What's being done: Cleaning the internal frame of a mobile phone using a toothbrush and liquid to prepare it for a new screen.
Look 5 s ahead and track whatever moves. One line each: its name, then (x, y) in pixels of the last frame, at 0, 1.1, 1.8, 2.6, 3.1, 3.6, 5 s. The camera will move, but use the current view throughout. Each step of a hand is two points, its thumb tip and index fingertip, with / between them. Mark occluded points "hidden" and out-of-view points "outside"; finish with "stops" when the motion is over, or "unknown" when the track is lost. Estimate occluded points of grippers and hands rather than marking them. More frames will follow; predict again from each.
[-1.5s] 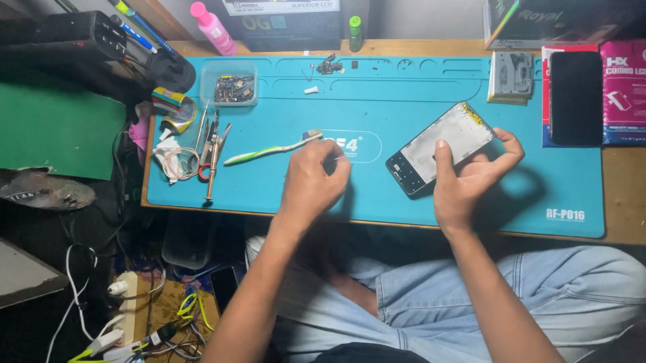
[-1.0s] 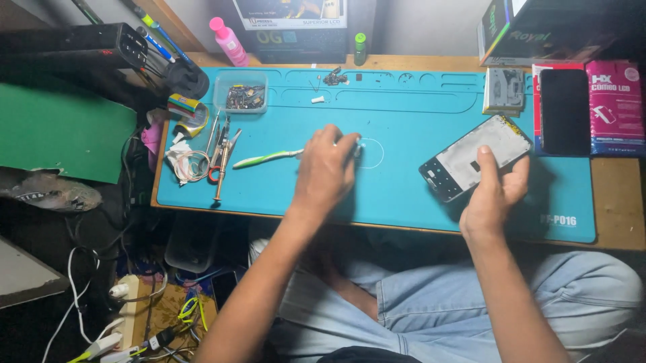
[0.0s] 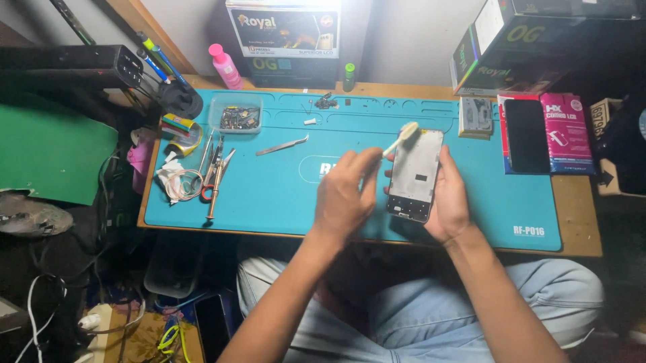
phone frame without screen: (415, 175) (450, 148) (436, 167) (458, 149) (420, 175) (417, 190) (402, 186)
green and white toothbrush: (382, 155) (370, 194) (377, 201) (369, 219) (371, 202) (354, 184) (336, 259)
left hand: (377, 167)/(382, 156) (365, 203)/(372, 197) (372, 217)/(378, 204) (367, 234)/(373, 222) (366, 218)/(373, 202) (351, 202)/(358, 181) (349, 256)/(356, 248)
right hand: (444, 144)/(400, 143) (489, 131)/(447, 119) (472, 146)/(432, 136) (506, 137)/(459, 117) (443, 142)/(405, 147) (426, 154)/(395, 166) (425, 152)/(389, 157)

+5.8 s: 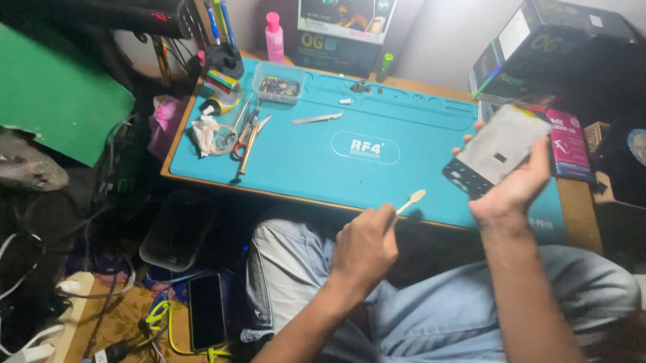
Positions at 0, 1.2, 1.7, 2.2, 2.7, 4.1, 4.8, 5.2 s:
phone frame without screen: (497, 151) (521, 149) (466, 148) (464, 146) (461, 146) stops
green and white toothbrush: (388, 219) (328, 142) stops
curved metal tweezers: (317, 119) (412, 161) (405, 178) (392, 185) (400, 178) (376, 135) (357, 152) (356, 138)
left hand: (391, 225)/(387, 226) (428, 160)/(428, 153) (425, 168)/(425, 171) (411, 169)/(409, 178) (416, 169)/(412, 171) (406, 130)/(394, 127) (381, 153)/(381, 169) (381, 134)/(388, 144)
right hand: (542, 135)/(499, 116) (508, 131)/(504, 135) (468, 135)/(471, 132) (470, 135)/(476, 132) (466, 135)/(473, 131) (462, 128)/(467, 128) stops

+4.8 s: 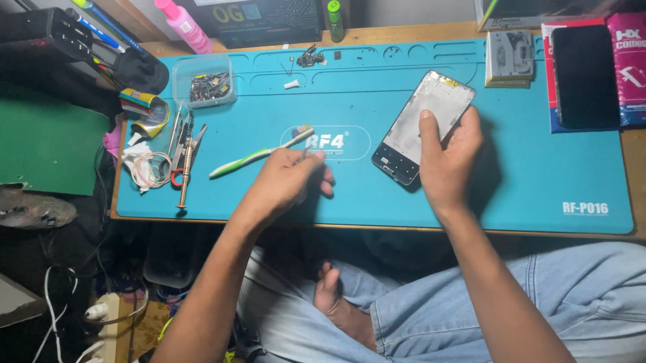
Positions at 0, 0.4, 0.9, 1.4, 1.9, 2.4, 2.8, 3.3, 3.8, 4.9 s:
curved metal tweezers: (307, 154) (304, 136) (352, 172) (352, 168) (345, 167) (346, 171) (340, 168) (341, 167) hidden (343, 175)
left hand: (326, 156)/(328, 177) (324, 132)/(340, 140) (362, 171)/(361, 170) (362, 162)/(359, 168) (355, 159)/(355, 167) (359, 163)/(354, 171) (354, 161)/(353, 167) (357, 160)/(353, 166) (355, 156)/(352, 167) (360, 164)/(353, 172)

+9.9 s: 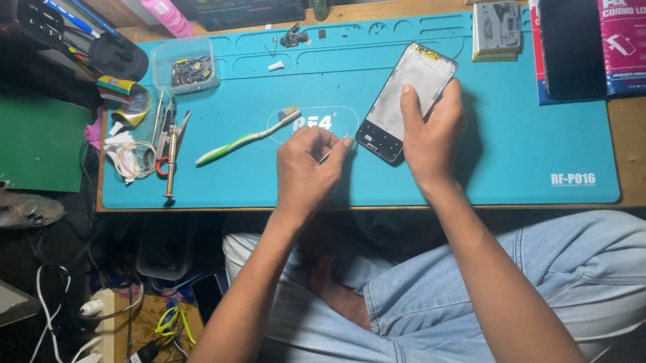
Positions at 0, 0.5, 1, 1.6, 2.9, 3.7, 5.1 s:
phone frame without screen: (406, 103) (406, 102) (397, 113) (387, 121) stops
curved metal tweezers: (326, 155) (325, 154) (330, 171) (328, 173) (334, 170) (336, 160) (346, 149)
left hand: (346, 140)/(337, 149) (344, 136)/(337, 148) (346, 161)/(340, 168) (346, 162)/(338, 172) (351, 159)/(343, 173) (352, 148)/(342, 164) (362, 152)/(352, 156)
right hand: (412, 84)/(422, 91) (412, 84)/(421, 92) (393, 95)/(408, 80) (385, 108)/(407, 63) (383, 108)/(394, 77) (384, 108)/(393, 76) (384, 108)/(404, 62)

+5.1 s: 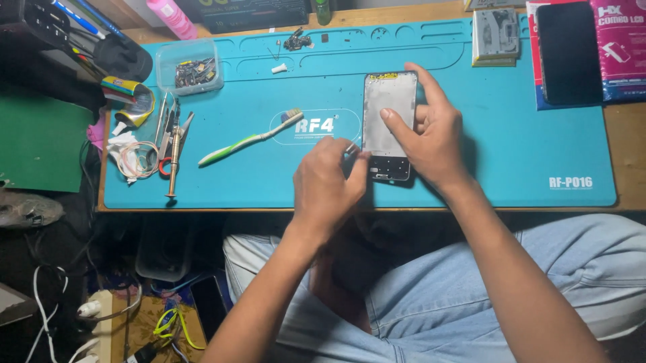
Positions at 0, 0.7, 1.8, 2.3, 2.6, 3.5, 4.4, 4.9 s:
curved metal tweezers: (348, 151) (331, 169) (338, 165) (337, 179) (337, 180) (336, 170) (343, 149) (341, 148)
left hand: (363, 154)/(353, 158) (341, 167)/(340, 172) (350, 162)/(347, 167) (349, 175)/(346, 180) (349, 176)/(346, 183) (349, 166)/(345, 172) (352, 143)/(347, 151) (349, 145)/(346, 149)

